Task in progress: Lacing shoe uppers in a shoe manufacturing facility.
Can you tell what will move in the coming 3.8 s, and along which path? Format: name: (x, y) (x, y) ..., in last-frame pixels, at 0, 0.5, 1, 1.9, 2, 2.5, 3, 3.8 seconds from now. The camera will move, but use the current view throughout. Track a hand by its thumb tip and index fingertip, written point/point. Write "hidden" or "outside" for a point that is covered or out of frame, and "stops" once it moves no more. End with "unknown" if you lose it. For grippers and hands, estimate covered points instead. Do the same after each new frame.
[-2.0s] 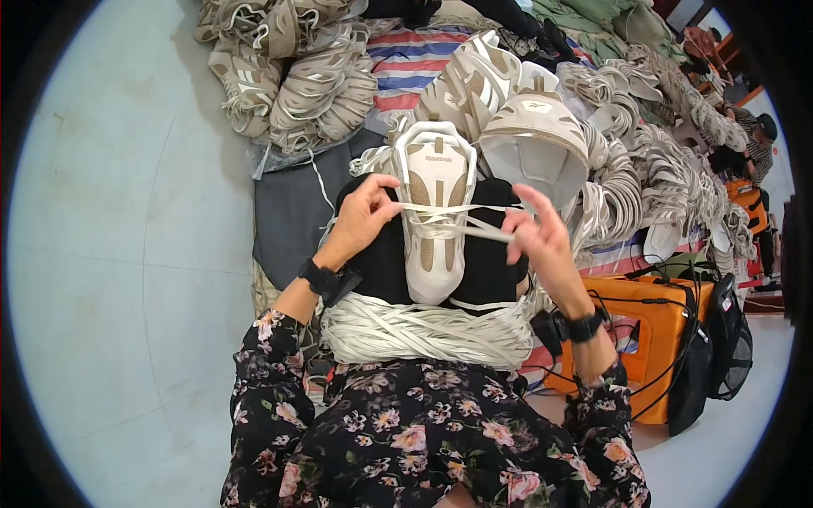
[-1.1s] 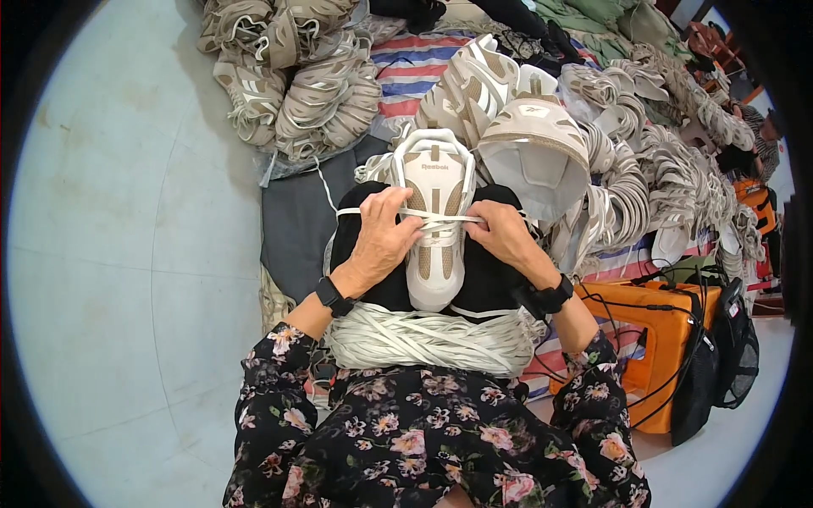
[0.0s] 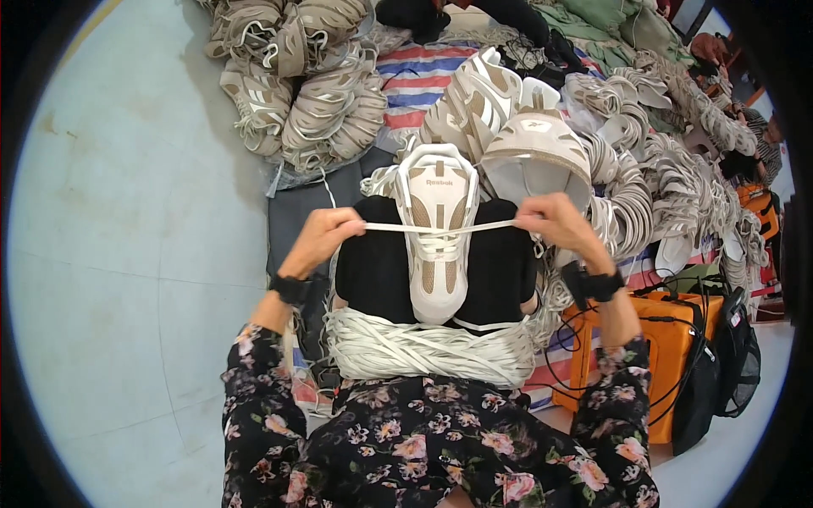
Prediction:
white shoelace: (440, 232) (425, 239) (433, 331) (445, 250) (444, 249) (436, 240) (426, 251) (437, 246)
left hand: (360, 225)/(357, 230) (99, 294)/(102, 292) (69, 331)/(68, 316) (457, 216)/(460, 217) (456, 213)/(460, 216) (401, 208)/(406, 204) (410, 232)/(411, 238) (410, 218)/(405, 209)
right hand: (520, 219)/(529, 223) (740, 182)/(744, 188) (765, 257)/(762, 229) (475, 229)/(474, 230) (476, 228)/(476, 230) (469, 224)/(471, 209) (438, 239)/(427, 224) (457, 212)/(452, 208)

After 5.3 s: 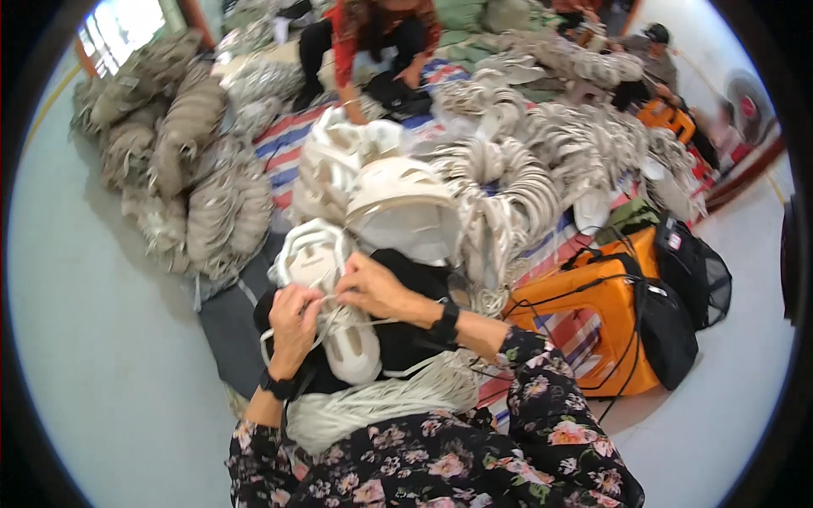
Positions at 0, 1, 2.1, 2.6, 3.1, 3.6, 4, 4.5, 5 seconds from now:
white shoelace: (333, 315) (335, 315) (337, 311) (333, 298) stops
white and tan shoe upper: (332, 302) (347, 296) (345, 295) (345, 295) (345, 295) (346, 295) (346, 296) (334, 299) (339, 300)
left hand: (318, 299)/(315, 298) (288, 278)/(283, 262) (334, 281)/(336, 274) (183, 320)/(185, 314) (323, 350)/(322, 335) (315, 305)/(309, 320) (317, 320)/(309, 321) (313, 322)/(304, 324) (313, 308)/(303, 289)
right hand: (342, 301)/(340, 292) (357, 255)/(358, 258) (345, 283)/(340, 275) (524, 152)/(523, 148) (370, 275)/(359, 258) (425, 234)/(428, 230) (373, 287)/(371, 276) (381, 247)/(385, 259) (383, 250)/(391, 260)

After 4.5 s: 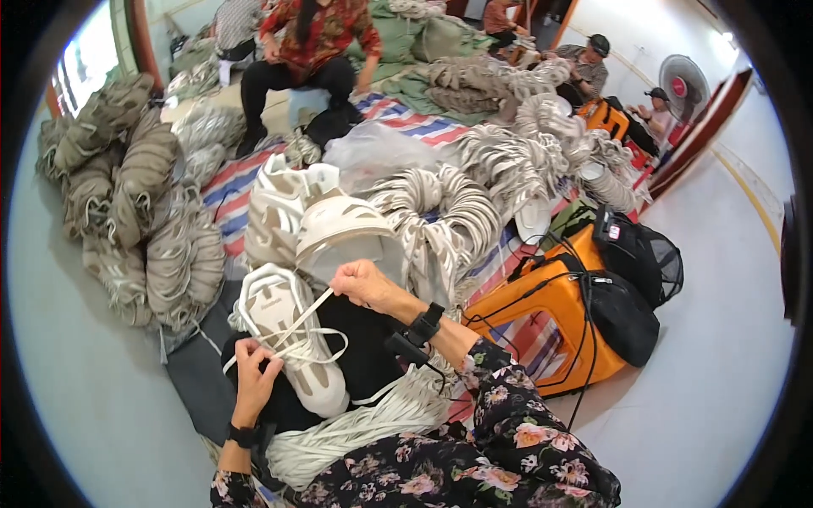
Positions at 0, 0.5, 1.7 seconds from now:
left hand: (278, 363)/(269, 365) (275, 349)/(264, 331) (265, 341)/(256, 337)
right hand: (331, 283)/(336, 294) (334, 286)/(343, 294) (332, 320)/(336, 319)

